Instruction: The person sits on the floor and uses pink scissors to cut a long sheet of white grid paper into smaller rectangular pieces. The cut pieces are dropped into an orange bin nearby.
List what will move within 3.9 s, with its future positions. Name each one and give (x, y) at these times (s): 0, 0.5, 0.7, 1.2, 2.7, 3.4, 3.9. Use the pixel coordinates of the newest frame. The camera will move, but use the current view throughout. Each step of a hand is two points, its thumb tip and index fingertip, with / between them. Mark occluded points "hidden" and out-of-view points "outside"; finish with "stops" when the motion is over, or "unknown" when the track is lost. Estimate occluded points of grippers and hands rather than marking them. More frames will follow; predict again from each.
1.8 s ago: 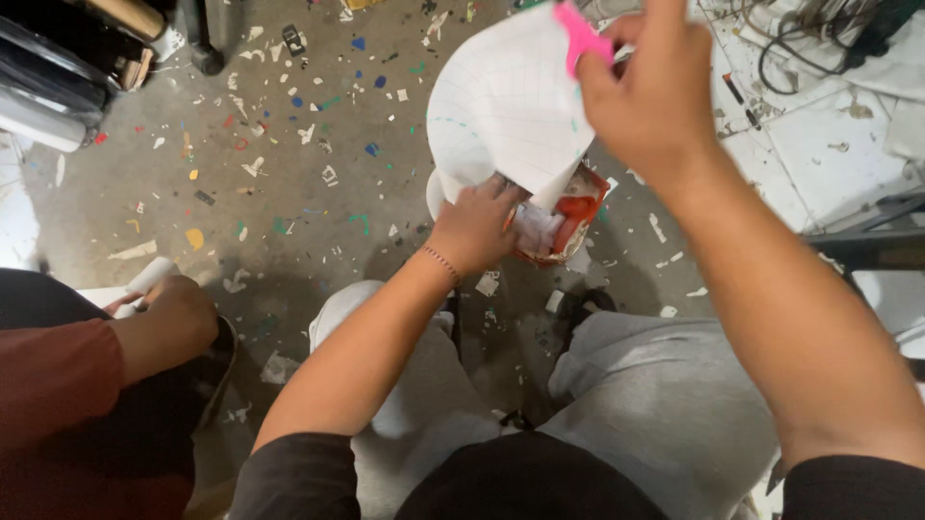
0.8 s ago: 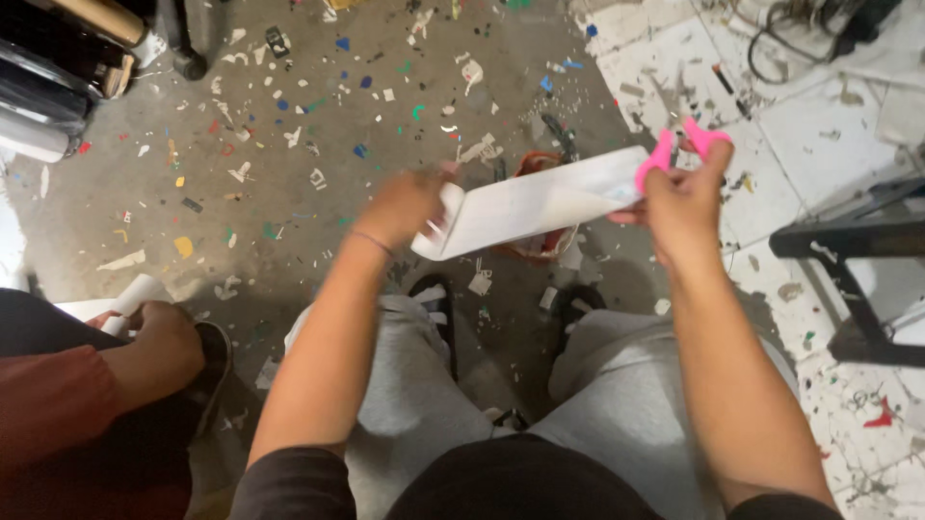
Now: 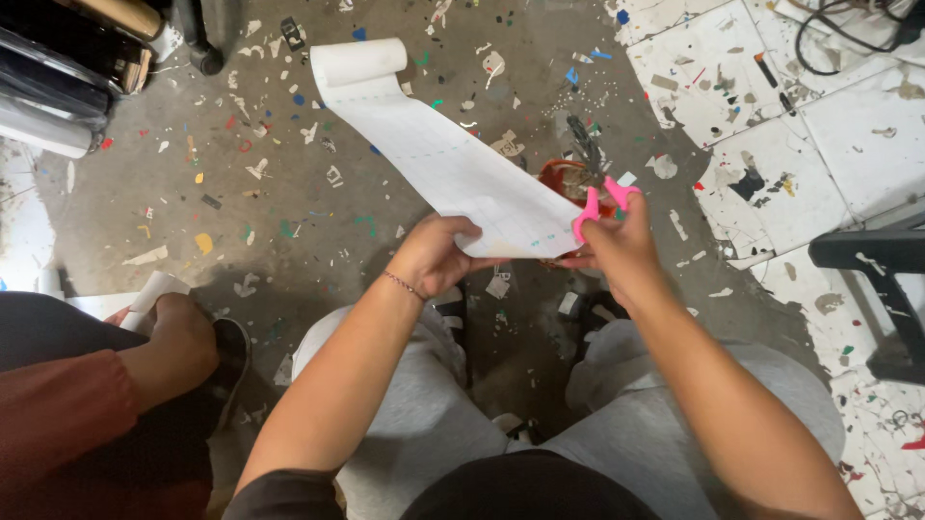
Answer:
pink scissors: (600, 195) (604, 187) (611, 182) (590, 296) (555, 274) (547, 361) (536, 383)
long white grid paper sheet: (448, 166) (481, 205) (494, 208) (499, 199) (499, 219) (494, 287) (472, 318)
left hand: (478, 227)/(491, 203) (496, 250)/(510, 232) (494, 248)/(498, 220) (485, 229)/(469, 184) (498, 252)/(492, 214) (509, 358)/(509, 333) (493, 384)/(498, 370)
right hand: (585, 223)/(611, 186) (588, 212)/(612, 173) (596, 208)/(617, 174) (601, 316)/(580, 322) (560, 279)/(562, 317) (550, 364)/(547, 409) (542, 385)/(556, 427)

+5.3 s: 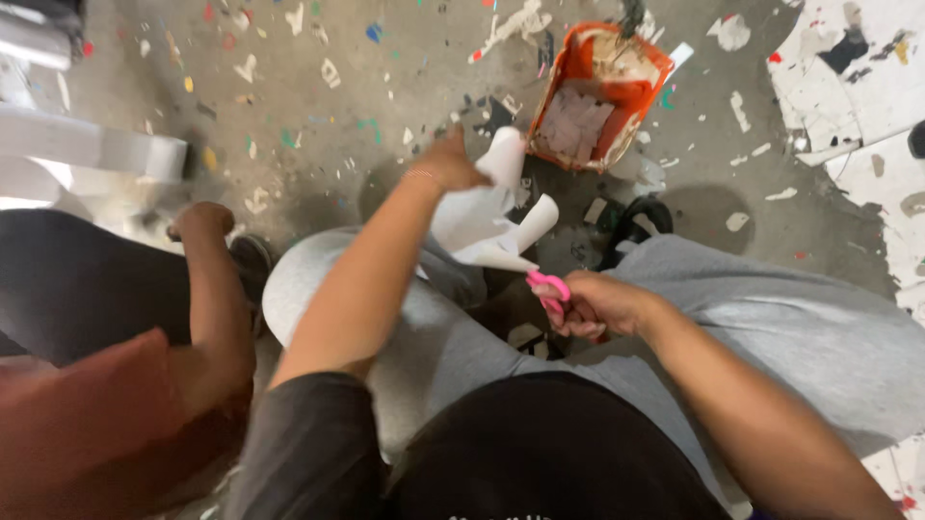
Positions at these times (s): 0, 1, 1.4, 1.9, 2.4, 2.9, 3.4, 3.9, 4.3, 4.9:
pink scissors: (543, 282) (538, 268) (544, 282) (542, 286) (552, 307) (562, 304) (552, 286) (554, 299) (568, 298) (583, 299)
long white grid paper sheet: (484, 214) (441, 105) (427, 122) (440, 138) (437, 147) (440, 127) (457, 127) (461, 132) (485, 144) (503, 150)
left hand: (486, 188)/(456, 127) (323, 65)/(334, 42) (314, 78)/(329, 42) (335, 101)/(347, 64) (323, 101)/(330, 62) (375, 140)/(389, 88) (435, 183)/(443, 124) (446, 191)/(459, 144) (463, 213)/(477, 168) (485, 238)/(501, 190)
right hand: (540, 286)/(560, 318) (537, 295)/(547, 309) (541, 308)/(558, 324) (542, 315)/(552, 333) (548, 330)/(559, 338) (547, 322)/(565, 329) (546, 320)/(562, 331) (546, 324)/(559, 330) (561, 323)/(547, 326) (580, 322)/(556, 300)

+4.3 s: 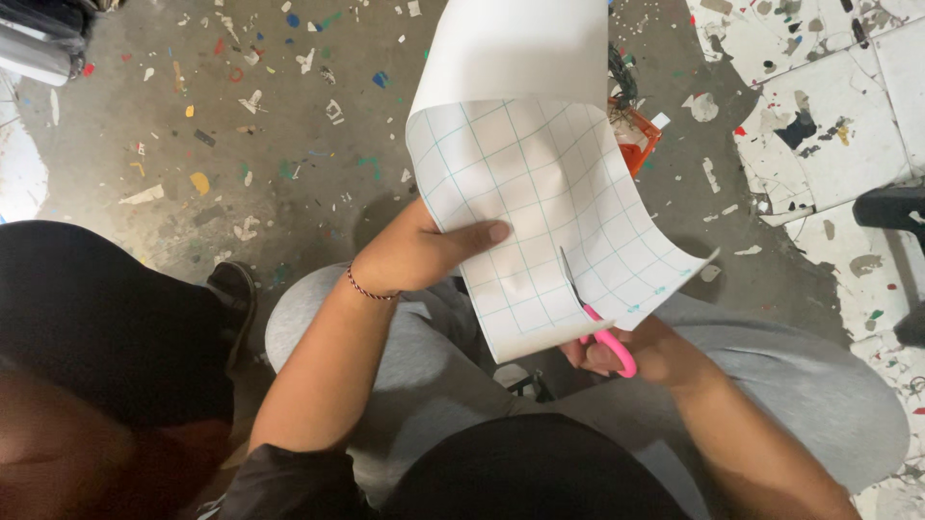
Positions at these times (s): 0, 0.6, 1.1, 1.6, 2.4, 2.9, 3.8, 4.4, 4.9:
pink scissors: (597, 324) (606, 324) (610, 323) (601, 319) (598, 328) (572, 330) (582, 302) stops
long white grid paper sheet: (528, 166) (547, 174) (563, 182) (569, 191) (551, 205) (545, 199) (561, 181) (566, 190) (581, 191)
left hand: (501, 232)/(516, 189) (522, 259)/(540, 212) (526, 289)/(548, 232) (536, 327)/(571, 238) (514, 343)/(548, 298) (471, 257)/(450, 112) (480, 191)/(478, 146) (489, 213)/(495, 175) (507, 214)/(515, 175)
right hand: (591, 348)/(573, 350) (603, 346)/(577, 322) (595, 354)/(582, 340) (592, 357)/(568, 290) (596, 360)/(579, 275) (576, 320)/(571, 306) (586, 335)/(577, 357) (585, 329)/(558, 314) (585, 307)/(557, 293)

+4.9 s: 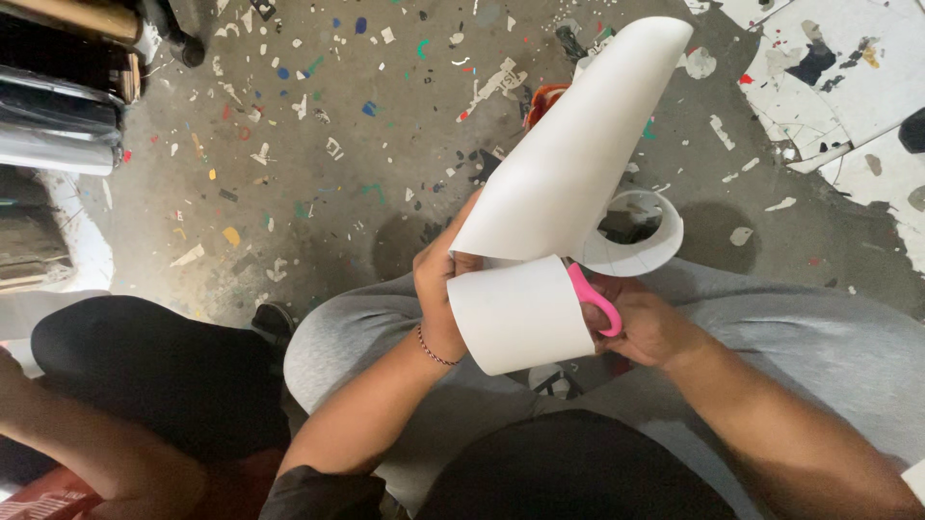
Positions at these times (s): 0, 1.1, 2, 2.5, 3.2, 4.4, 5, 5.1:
pink scissors: (588, 295) (706, 165) (907, 121) outside (807, 90) outside (743, 134) (751, 137)
long white grid paper sheet: (549, 195) (529, 204) (657, 227) (724, 203) (625, 187) (656, 173) (595, 165) (589, 163)
left hand: (475, 231)/(484, 189) (429, 228)/(458, 191) (523, 195)/(473, 114) (565, 229)/(589, 189) (573, 256)/(572, 186) (557, 280)/(577, 236) (579, 240)/(572, 198) (560, 218)/(566, 187)
right hand: (590, 304)/(563, 292) (647, 195)/(715, 146) (816, 185)/(837, 148) (913, 155)/(863, 126) (724, 120)/(805, 74) (842, 79)/outside (672, 177)/(745, 122) (677, 175)/(756, 119)

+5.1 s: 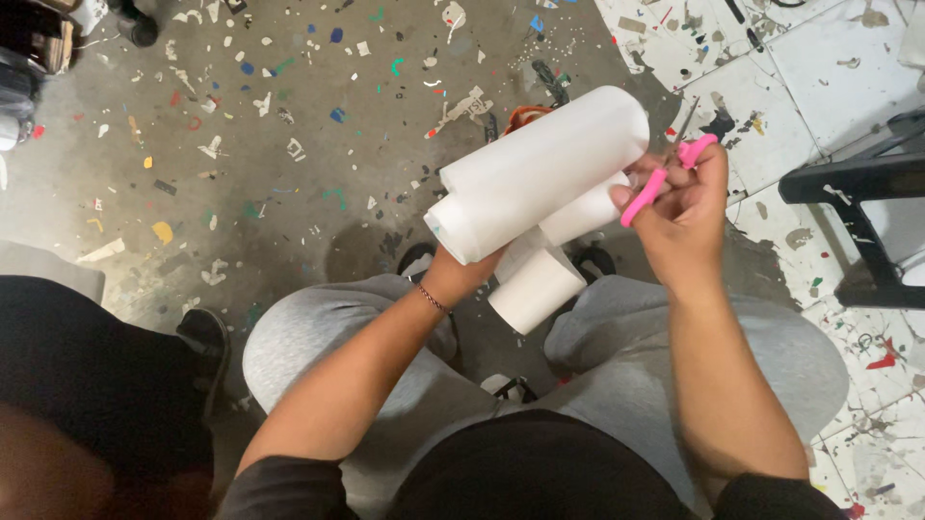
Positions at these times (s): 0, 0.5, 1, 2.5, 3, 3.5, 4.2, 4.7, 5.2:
pink scissors: (669, 165) (726, 183) (711, 207) (635, 293) (643, 287) (647, 295) (662, 295) (638, 300) (647, 304)
long white grid paper sheet: (542, 181) (473, 148) (450, 140) (509, 204) (511, 206) (529, 215) (545, 241) (553, 237) (558, 248)
left hand: (511, 230)/(519, 203) (404, 152)/(448, 145) (398, 145)/(408, 123) (457, 173)/(465, 137) (465, 213)/(473, 176) (476, 213)/(473, 192) (508, 235)/(512, 202) (515, 212)/(511, 190) (525, 208)/(530, 186)
right hand: (615, 192)/(672, 152) (665, 235)/(686, 174) (675, 261)/(653, 194) (635, 321)/(595, 280) (645, 312)/(617, 288) (643, 316)/(597, 268) (657, 311)/(624, 277) (640, 307)/(602, 266) (636, 307)/(603, 270)

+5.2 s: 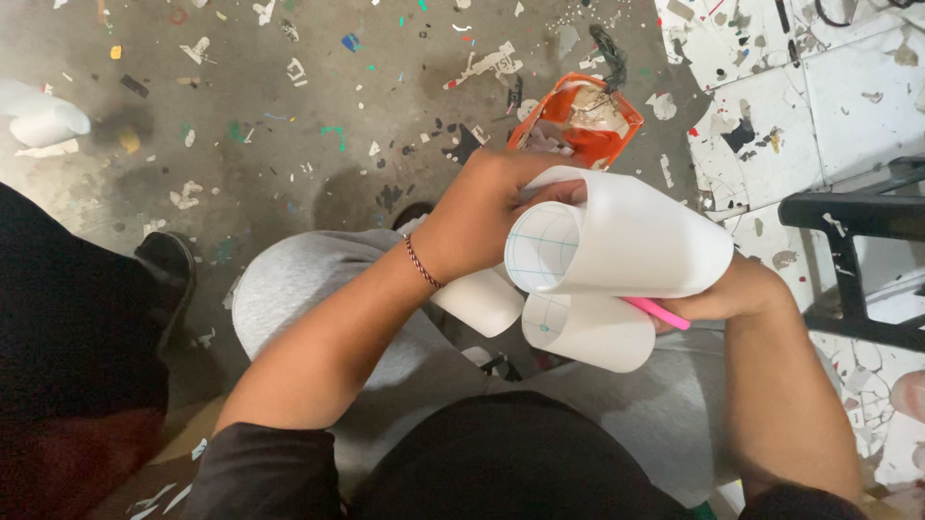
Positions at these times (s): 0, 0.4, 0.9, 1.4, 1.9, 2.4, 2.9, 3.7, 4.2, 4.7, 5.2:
pink scissors: (655, 311) (654, 308) (655, 308) (660, 246) (669, 206) (635, 192) (671, 195) (706, 225) (774, 225) (674, 190) (646, 226)
long white grid paper sheet: (607, 243) (609, 238) (612, 240) (599, 153) (454, 65) (367, 11) (493, 85) (558, 137) (561, 186) (498, 162) (507, 155)
small curled piece of grid paper: hidden hidden hidden (593, 276) (593, 235) (609, 234) (515, 332) stops
left hand: (581, 193)/(590, 171) (578, 200)/(584, 177) (576, 217)/(592, 179) (517, 147)/(521, 109) (399, 75)/(408, 55) (320, 44)/(306, 7) (445, 97)/(456, 74) (542, 238)/(539, 165) (554, 195)/(523, 142) (514, 139)/(455, 89) (507, 153)/(479, 116)
right hand: (643, 311)/(617, 269) (647, 310)/(622, 273) (639, 311)/(613, 259) (648, 282)/(619, 224) (627, 228)/(662, 205) (625, 220)/(630, 178) (618, 217)/(643, 178) (651, 214)/(714, 201) (699, 201)/(769, 184) (622, 205)/(654, 183) (579, 234)/(625, 190)

